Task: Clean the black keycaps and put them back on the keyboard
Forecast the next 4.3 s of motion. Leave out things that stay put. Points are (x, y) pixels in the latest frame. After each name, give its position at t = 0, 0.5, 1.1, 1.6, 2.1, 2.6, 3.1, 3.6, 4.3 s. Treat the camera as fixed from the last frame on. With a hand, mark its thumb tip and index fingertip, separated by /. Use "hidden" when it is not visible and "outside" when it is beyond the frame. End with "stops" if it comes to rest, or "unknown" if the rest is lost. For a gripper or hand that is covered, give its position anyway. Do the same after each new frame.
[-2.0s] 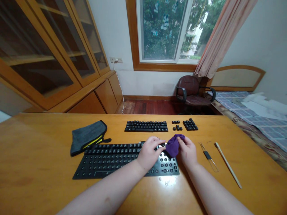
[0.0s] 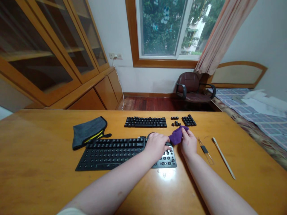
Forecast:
purple cleaning cloth: (177, 136) (177, 136) (177, 136) (177, 136) (177, 136) (176, 136) (178, 142) (184, 150) (196, 156)
wire keycap puller: (204, 149) (204, 149) (204, 149) (204, 149) (204, 149) (204, 149) (204, 149) (204, 149) (186, 137)
left hand: (170, 150)/(168, 143) (169, 148)/(169, 143) (167, 147)/(169, 143) (168, 146)/(169, 142) (173, 160)/(169, 143) (164, 145)/(163, 137) (167, 149)/(168, 138) (170, 161)/(166, 137) (167, 153)/(166, 140)
right hand: (183, 129)/(179, 129) (183, 129)/(179, 130) (183, 129)/(180, 129) (183, 129)/(180, 129) (183, 129)/(179, 129) (183, 129)/(179, 129) (181, 135)/(178, 133) (181, 148)/(181, 147) (181, 139)/(182, 139)

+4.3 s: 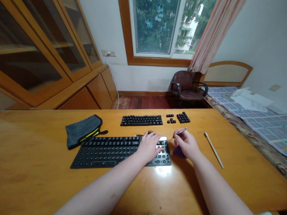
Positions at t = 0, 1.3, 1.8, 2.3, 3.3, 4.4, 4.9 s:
wire keycap puller: (180, 133) (170, 141) (174, 137) (176, 138) (177, 139) (188, 130) (193, 136)
left hand: (163, 149)/(162, 137) (162, 145)/(166, 141) (163, 144)/(166, 140) (165, 146)/(166, 141) (165, 149)/(164, 140) (165, 148)/(166, 144) (163, 146)/(160, 137)
right hand: (176, 135)/(177, 135) (163, 142)/(164, 144) (168, 137)/(169, 139) (170, 137)/(171, 139) (170, 139)/(170, 141) (184, 130)/(182, 129) (191, 136)/(191, 136)

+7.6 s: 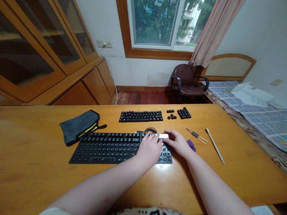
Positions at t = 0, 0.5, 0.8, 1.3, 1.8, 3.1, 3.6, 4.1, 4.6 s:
purple cleaning cloth: (191, 145) (191, 145) (191, 145) (191, 145) (191, 145) (180, 148) (162, 137) (163, 140) (165, 140)
black keycap: (184, 108) (184, 108) (184, 108) (184, 108) (183, 105) (157, 133) (158, 135) (159, 137) (160, 140)
left hand: (162, 146)/(164, 140) (162, 146)/(162, 134) (161, 144)/(162, 135) (161, 142)/(162, 135) (161, 141)/(162, 135) (157, 136)/(159, 135) (160, 139)/(162, 138) (160, 139)/(163, 139) (162, 141)/(165, 145)
right hand: (165, 139)/(165, 132) (165, 138)/(165, 132) (184, 127)/(181, 125) (188, 105)/(188, 106) (182, 103)/(183, 103) (186, 149)/(184, 145) (169, 134)/(166, 133) (165, 138)/(161, 134) (163, 140)/(163, 140)

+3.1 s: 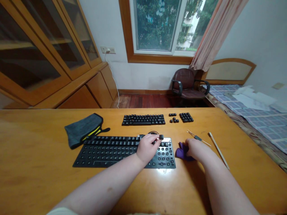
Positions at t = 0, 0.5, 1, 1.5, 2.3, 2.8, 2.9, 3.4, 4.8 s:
purple cleaning cloth: (183, 152) (166, 140) (167, 143) (168, 143) (165, 142) (166, 142) (167, 142) (165, 140) (181, 136)
black keycap: (161, 137) (163, 138) (164, 140) (165, 144) (164, 144) hidden hidden hidden (164, 141)
left hand: (160, 139)/(162, 138) (163, 142)/(166, 142) (164, 142)/(166, 143) (165, 145)/(168, 148) (163, 144)/(165, 147) (164, 145)/(167, 147) (165, 145)/(167, 147) (162, 144)/(163, 147) (164, 142)/(166, 143)
right hand: (189, 153)/(187, 149) (172, 138)/(169, 137) (168, 142)/(165, 137) (167, 144)/(166, 143) (165, 144)/(164, 143) (165, 143)/(164, 141) (167, 141)/(164, 140) (164, 143)/(163, 144) (183, 137)/(180, 131)

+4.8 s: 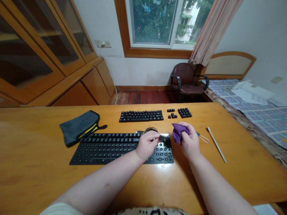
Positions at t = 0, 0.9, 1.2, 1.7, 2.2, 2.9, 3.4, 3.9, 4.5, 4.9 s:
purple cleaning cloth: (179, 132) (181, 137) (177, 140) (176, 141) (175, 142) (180, 150) (179, 151) (173, 143) (176, 140) (175, 142)
black keycap: (161, 137) (173, 134) (169, 139) (169, 140) (168, 140) (171, 140) (172, 141) (165, 137) stops
left hand: (161, 138)/(164, 139) (163, 142)/(167, 138) (163, 144)/(167, 139) (163, 144)/(166, 139) (163, 144)/(166, 139) (164, 145)/(166, 139) (164, 144)/(166, 138) (164, 139)/(165, 136) (163, 138)/(163, 132) (163, 139)/(164, 133)
right hand: (181, 132)/(178, 126) (176, 136)/(173, 133) (174, 142)/(170, 140) (173, 142)/(169, 141) (172, 142)/(169, 141) (173, 142)/(172, 142) (176, 146)/(174, 143) (169, 140)/(166, 139) stops

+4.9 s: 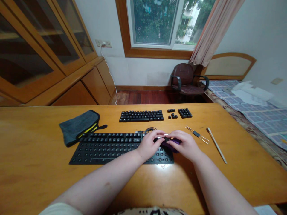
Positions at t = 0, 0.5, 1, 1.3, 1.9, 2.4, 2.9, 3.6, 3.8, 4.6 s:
purple cleaning cloth: (175, 143) (178, 145) (178, 147) (178, 147) (178, 148) (178, 144) (204, 119) (196, 114) (196, 114) (169, 144)
black keycap: hidden hidden hidden hidden (187, 109) (187, 109) (187, 109) (187, 109) (187, 109) (161, 131)
left hand: (163, 139)/(164, 134) (163, 144)/(167, 139) (163, 143)/(166, 139) (163, 143)/(166, 139) (166, 145)/(170, 141) (165, 144)/(169, 138) (164, 144)/(167, 136) (163, 144)/(167, 137) (163, 144)/(167, 137) (160, 131)/(161, 129)
right hand: (170, 141)/(167, 137) (174, 141)/(170, 140) (171, 142)/(168, 140) (171, 142)/(168, 140) (170, 142)/(167, 134) (171, 141)/(169, 132) (197, 110)/(197, 110) (187, 110)/(188, 109) (188, 110)/(188, 109) (163, 131)/(164, 128)

